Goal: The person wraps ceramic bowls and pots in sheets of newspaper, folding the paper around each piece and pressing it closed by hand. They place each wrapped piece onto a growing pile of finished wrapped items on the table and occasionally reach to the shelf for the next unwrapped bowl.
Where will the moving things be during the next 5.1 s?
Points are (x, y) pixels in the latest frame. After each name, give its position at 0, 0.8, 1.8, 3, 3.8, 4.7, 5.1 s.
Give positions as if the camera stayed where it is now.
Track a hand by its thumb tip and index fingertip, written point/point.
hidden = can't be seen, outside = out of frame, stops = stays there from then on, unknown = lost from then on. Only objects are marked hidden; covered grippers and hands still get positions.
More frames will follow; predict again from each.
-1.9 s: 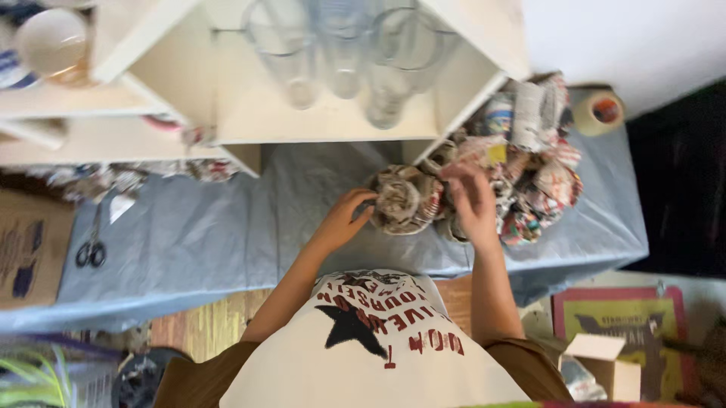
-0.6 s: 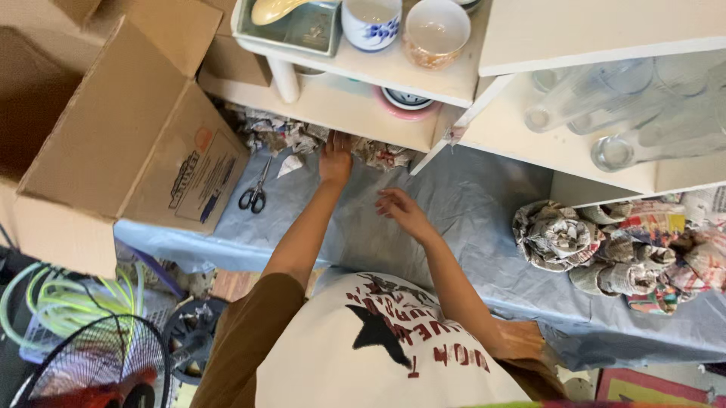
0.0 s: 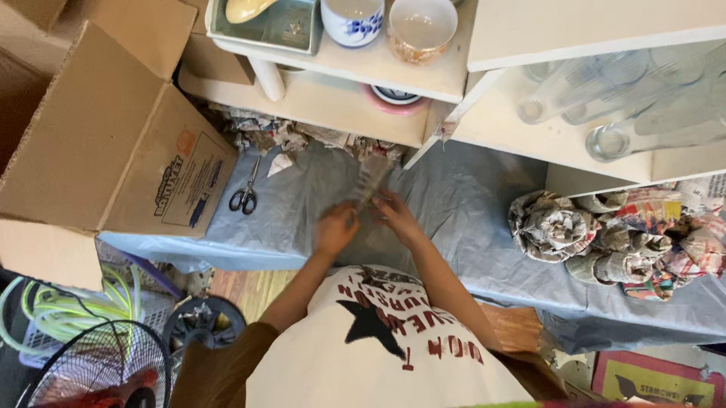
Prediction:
newspaper sheet with red portrait: (375, 179) (386, 203) (460, 217) (434, 206) (404, 196) (402, 212) (389, 209)
newspaper sheet with dark-suited man portrait: (365, 181) (371, 204) (344, 188) (305, 152) (302, 162) stops
left hand: (356, 215)/(354, 205) (373, 215)/(370, 219) (328, 192)/(329, 190) (344, 184)/(340, 173) (360, 199)/(362, 210) (356, 216)/(353, 218) (343, 213)/(340, 212)
right hand: (379, 201)/(378, 192) (377, 227)/(383, 206) (453, 221)/(449, 217) (430, 226)/(432, 222) (432, 216)/(434, 213) (387, 240)/(398, 207) (382, 205)/(386, 186)

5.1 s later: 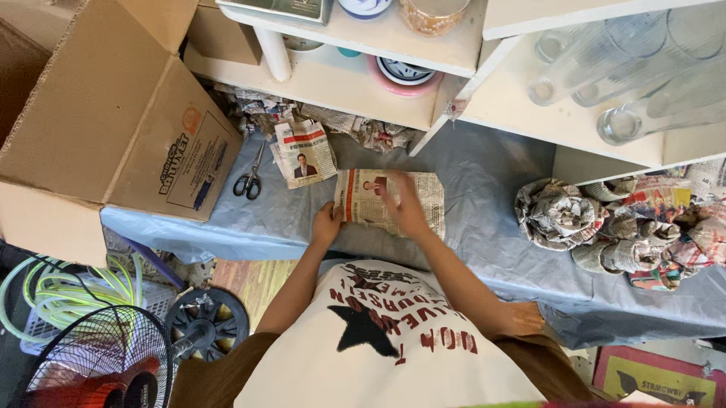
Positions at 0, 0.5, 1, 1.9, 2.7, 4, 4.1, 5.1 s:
newspaper sheet with red portrait: (389, 199) (381, 192) (371, 193) (345, 191) (347, 187) (381, 182) stops
small white ceramic dish: (302, 43) (302, 43) (302, 43) (284, 34) (293, 66) (392, 191) (394, 191) (393, 184)
left hand: (343, 203)/(340, 202) (340, 199)/(342, 202) (338, 199)/(339, 202) (330, 194)/(329, 198) (328, 195)/(328, 199) (303, 179)/(277, 168) (300, 169)/(273, 158) (299, 168)/(291, 170)
right hand: (382, 193)/(386, 174) (407, 83)/(411, 65) (404, 57)/(406, 47) (278, 17)/(282, 2) (312, 94)/(312, 89) (392, 208)/(406, 185) (392, 207)/(407, 184) (361, 240)/(352, 219)

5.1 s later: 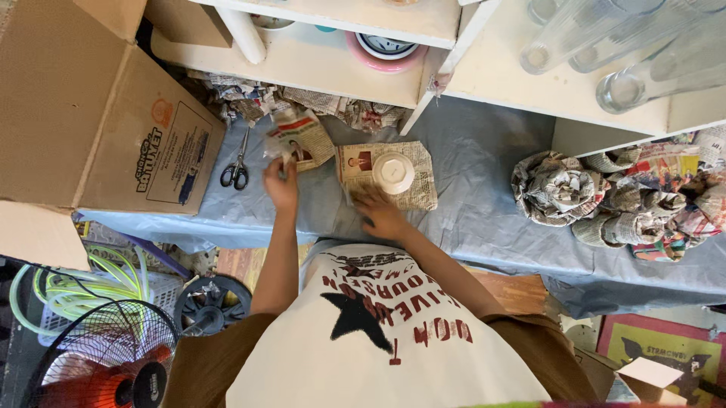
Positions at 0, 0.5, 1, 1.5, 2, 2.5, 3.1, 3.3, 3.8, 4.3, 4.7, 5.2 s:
newspaper sheet with dark-suited man portrait: (298, 141) (396, 163) (403, 189) (402, 190) (385, 173) (380, 173) (367, 174) (362, 182) (380, 168) (390, 176) (393, 174) (397, 159)
left hand: (294, 156)/(287, 158) (375, 171)/(377, 165) (380, 210)/(380, 186) (373, 200)/(375, 182) (346, 172)/(327, 138) (351, 175)/(351, 169) (343, 178)/(339, 168) (337, 182)/(332, 178) (366, 196)/(367, 176) (379, 170)/(380, 167) (383, 161)/(380, 157) (397, 159)/(393, 145)
right hand: (364, 225)/(353, 204) (361, 202)/(355, 186) (422, 184)/(415, 180) (443, 175)/(440, 166) (372, 197)/(376, 166) (372, 189)/(393, 151) (372, 189)/(409, 148) (373, 185)/(384, 173) (392, 183)/(403, 165) (400, 169)/(409, 157) (415, 158)/(399, 157) (417, 153)/(416, 149)

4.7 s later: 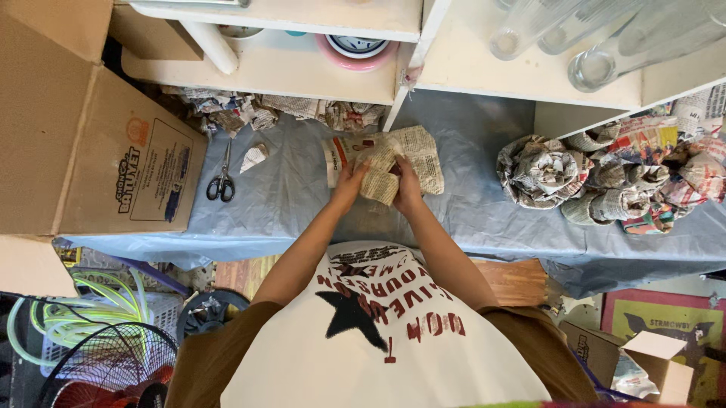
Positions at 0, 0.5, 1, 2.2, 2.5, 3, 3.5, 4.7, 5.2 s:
newspaper sheet with red portrait: (397, 153) (397, 153) (397, 153) (397, 153) (397, 153) (397, 153) (388, 158) (411, 147) (407, 148)
newspaper sheet with dark-suited man portrait: (380, 170) (384, 155) (374, 145) (386, 161) (394, 163) (401, 161) (406, 162) hidden hidden
left hand: (368, 158)/(366, 155) (383, 155)/(377, 142) (384, 149)/(384, 137) (383, 155)/(381, 148) (377, 154)/(381, 148) (393, 153)/(387, 134) (349, 170)/(343, 173) (404, 184)/(409, 166) (392, 195)/(404, 172)
right hand: (400, 153)/(385, 153) (402, 147)/(401, 143) (395, 166)/(395, 165) (404, 154)/(393, 145) (409, 155)/(400, 145) (403, 159)/(421, 141) (412, 157)/(422, 143) (417, 177)/(419, 168) (405, 188)/(401, 171)

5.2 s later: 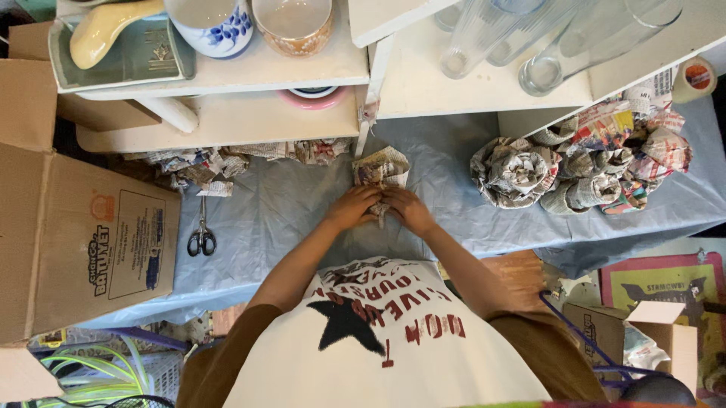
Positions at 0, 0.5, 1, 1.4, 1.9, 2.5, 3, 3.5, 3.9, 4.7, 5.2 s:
newspaper sheet with red portrait: (380, 177) (380, 174) (375, 178) (381, 175) (384, 181) (380, 191) stops
left hand: (375, 219)/(383, 195) (383, 200)/(380, 195) (373, 179)/(360, 171) (381, 205)/(372, 177) (381, 198)/(375, 176) (381, 199)/(376, 179) (379, 201)/(381, 178) (379, 201)/(384, 181) (385, 209)/(384, 183) (386, 216)/(387, 185) (385, 204)/(388, 179)
right hand: (387, 210)/(380, 195) (382, 210)/(382, 195) (383, 216)/(376, 209) (376, 208)/(374, 195) (376, 181)/(399, 152) (378, 184)/(372, 172) (413, 179)/(412, 164) (387, 188)/(387, 181) (386, 197)/(382, 185) (384, 210)/(387, 204) (387, 214)/(380, 190)

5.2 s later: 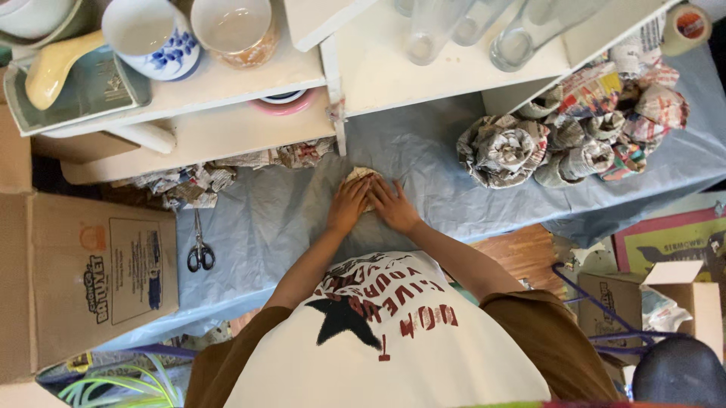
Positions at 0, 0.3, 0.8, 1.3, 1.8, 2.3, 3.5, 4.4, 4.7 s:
newspaper sheet with red portrait: (363, 186) (364, 186) (390, 210) (504, 180) (514, 148) (513, 143) (523, 134) stops
left hand: (370, 197)/(370, 172) (364, 194)/(365, 169) (389, 190)/(387, 192) (532, 160)/(510, 162) (532, 114)/(518, 116) (507, 129)/(501, 118) (298, 197)/(292, 186) (268, 196)/(273, 190) (257, 150)/(264, 147)
right hand: (374, 207)/(364, 184) (373, 202)/(358, 190) (398, 216)/(397, 209) (526, 173)/(517, 175) (538, 130)/(538, 123) (522, 139)/(529, 121) (357, 189)/(346, 172) (271, 144)/(275, 150) (282, 154)/(280, 155)

